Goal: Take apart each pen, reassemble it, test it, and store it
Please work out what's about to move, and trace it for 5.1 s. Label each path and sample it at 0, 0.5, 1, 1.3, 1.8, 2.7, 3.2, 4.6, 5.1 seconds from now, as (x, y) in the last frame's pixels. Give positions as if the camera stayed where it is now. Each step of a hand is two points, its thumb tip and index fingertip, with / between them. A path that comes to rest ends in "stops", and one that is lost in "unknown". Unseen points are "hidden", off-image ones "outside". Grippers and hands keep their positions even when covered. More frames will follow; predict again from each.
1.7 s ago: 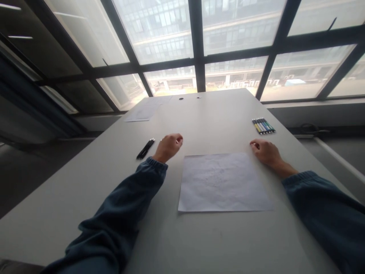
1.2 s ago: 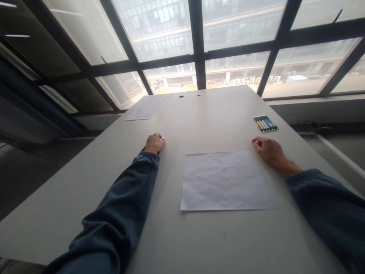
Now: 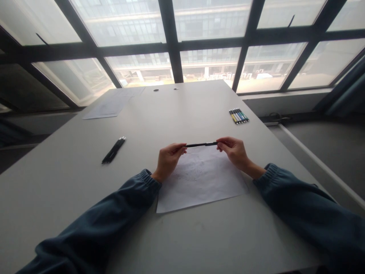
right hand: (217, 143)/(217, 142) (218, 143)/(218, 141) (218, 143)/(218, 142) (218, 142)/(218, 142) (218, 142)/(218, 142) (218, 142)/(218, 143) (219, 142)/(218, 144) (218, 142)/(219, 148) (218, 142)/(219, 149)

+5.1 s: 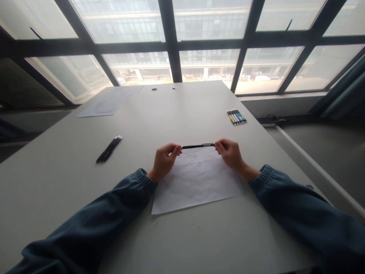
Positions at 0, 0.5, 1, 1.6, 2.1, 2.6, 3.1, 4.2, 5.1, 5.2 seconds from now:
left hand: (181, 147)/(181, 151) (181, 147)/(181, 152) (180, 147)/(181, 153) (180, 146)/(181, 153) (180, 146)/(181, 154) (179, 145)/(180, 153) (185, 150)/(181, 140) (182, 151)/(182, 157) (185, 152)/(185, 148) (185, 152)/(185, 147)
right hand: (215, 142)/(216, 150) (215, 143)/(216, 150) (215, 142)/(215, 150) (215, 142)/(216, 151) (215, 142)/(216, 152) (208, 150)/(207, 144) (210, 148)/(209, 150) stops

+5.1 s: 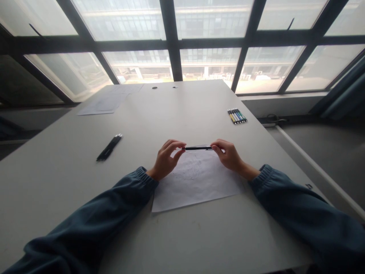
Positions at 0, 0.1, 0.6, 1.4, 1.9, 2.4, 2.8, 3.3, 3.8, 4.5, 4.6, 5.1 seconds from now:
black click pen (barrel): (198, 148) (198, 148) (197, 150) (197, 147) (197, 149) (196, 151) (197, 148) (198, 148) (199, 149) (215, 145) (221, 141) (218, 136)
left hand: (185, 150)/(186, 146) (185, 150)/(186, 146) (182, 149)/(185, 146) (185, 150)/(183, 142) (182, 148)/(184, 143) (182, 148)/(185, 145) (183, 147)/(183, 146) (186, 150)/(187, 146) (188, 152)/(188, 151) (186, 151)/(187, 152) (186, 150)/(187, 151) (188, 153)/(189, 154)
right hand: (212, 146)/(211, 150) (212, 146)/(211, 150) (209, 151)/(206, 150) (210, 149)/(209, 150) (210, 149)/(208, 150) (209, 151)/(207, 152) (211, 148)/(209, 150) (212, 146)/(210, 147) (213, 148)/(210, 148) (229, 142)/(225, 142) (234, 139)/(230, 140) (230, 135)/(227, 133)

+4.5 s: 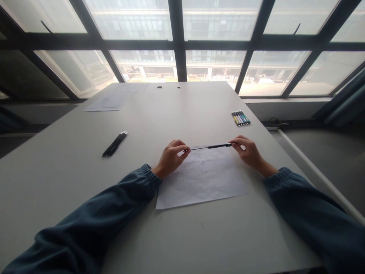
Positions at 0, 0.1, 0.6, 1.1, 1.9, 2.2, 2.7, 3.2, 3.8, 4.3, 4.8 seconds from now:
black click pen (barrel): (220, 145) (226, 142) (222, 137) (206, 141) (205, 147) stops
thin ink refill: (199, 148) (199, 147) (201, 151) (202, 155) (201, 156) (200, 154) (211, 154) stops
left hand: (190, 150)/(191, 151) (189, 150)/(191, 151) (191, 153)/(192, 154) (192, 156)/(194, 157) (192, 157)/(193, 158) (192, 155)/(193, 156) (192, 156)/(194, 157) (193, 155)/(192, 149) (188, 152)/(192, 149) (188, 153)/(191, 147) (183, 145)/(178, 156)
right hand: (233, 144)/(229, 143) (237, 141)/(234, 141) (234, 137)/(231, 135) (216, 139)/(216, 140) (208, 152)/(207, 152) (209, 154)/(208, 157) (219, 154)/(216, 157) (216, 156)/(217, 155) (218, 151)/(218, 154) (221, 147)/(222, 153) (232, 136)/(229, 145)

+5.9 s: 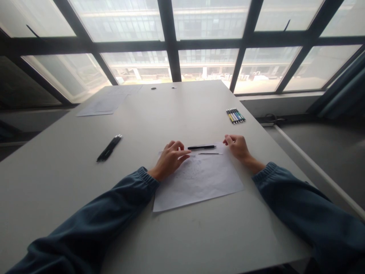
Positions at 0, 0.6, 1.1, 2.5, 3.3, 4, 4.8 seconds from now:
thin ink refill: (209, 154) (207, 154) (206, 152) (198, 155) (197, 154) (198, 151) (198, 151)
right hand: (225, 135)/(223, 144) (214, 151)/(213, 153) (213, 151)/(213, 154) (205, 156)/(206, 157) (205, 155)/(204, 157) (206, 152)/(206, 155) (206, 152)/(206, 155)

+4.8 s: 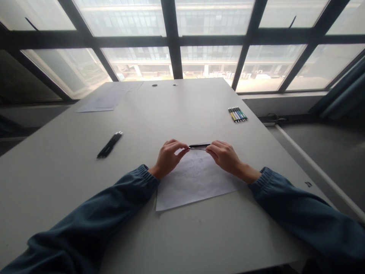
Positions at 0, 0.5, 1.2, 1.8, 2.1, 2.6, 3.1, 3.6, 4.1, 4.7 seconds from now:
black click pen (barrel): (200, 145) (200, 145) (200, 145) (200, 145) (202, 145) (206, 140) (221, 141) (221, 142) (216, 145) (203, 148)
left hand: (190, 150)/(189, 149) (191, 152)/(190, 150) (192, 155)/(194, 153) (191, 154)/(192, 156) (191, 154)/(192, 156) (188, 151)/(189, 152) (184, 147)/(184, 149) (184, 148)/(185, 149) (186, 149)/(187, 150) (188, 150)/(188, 151)
right hand: (207, 151)/(207, 153) (206, 152)/(206, 155) (205, 153)/(205, 156) (213, 140)/(208, 140) (207, 145)/(205, 143) (211, 142)/(210, 142) (227, 143)/(224, 142) (227, 143)/(224, 143) (224, 145)/(220, 144) (212, 149)/(211, 148)

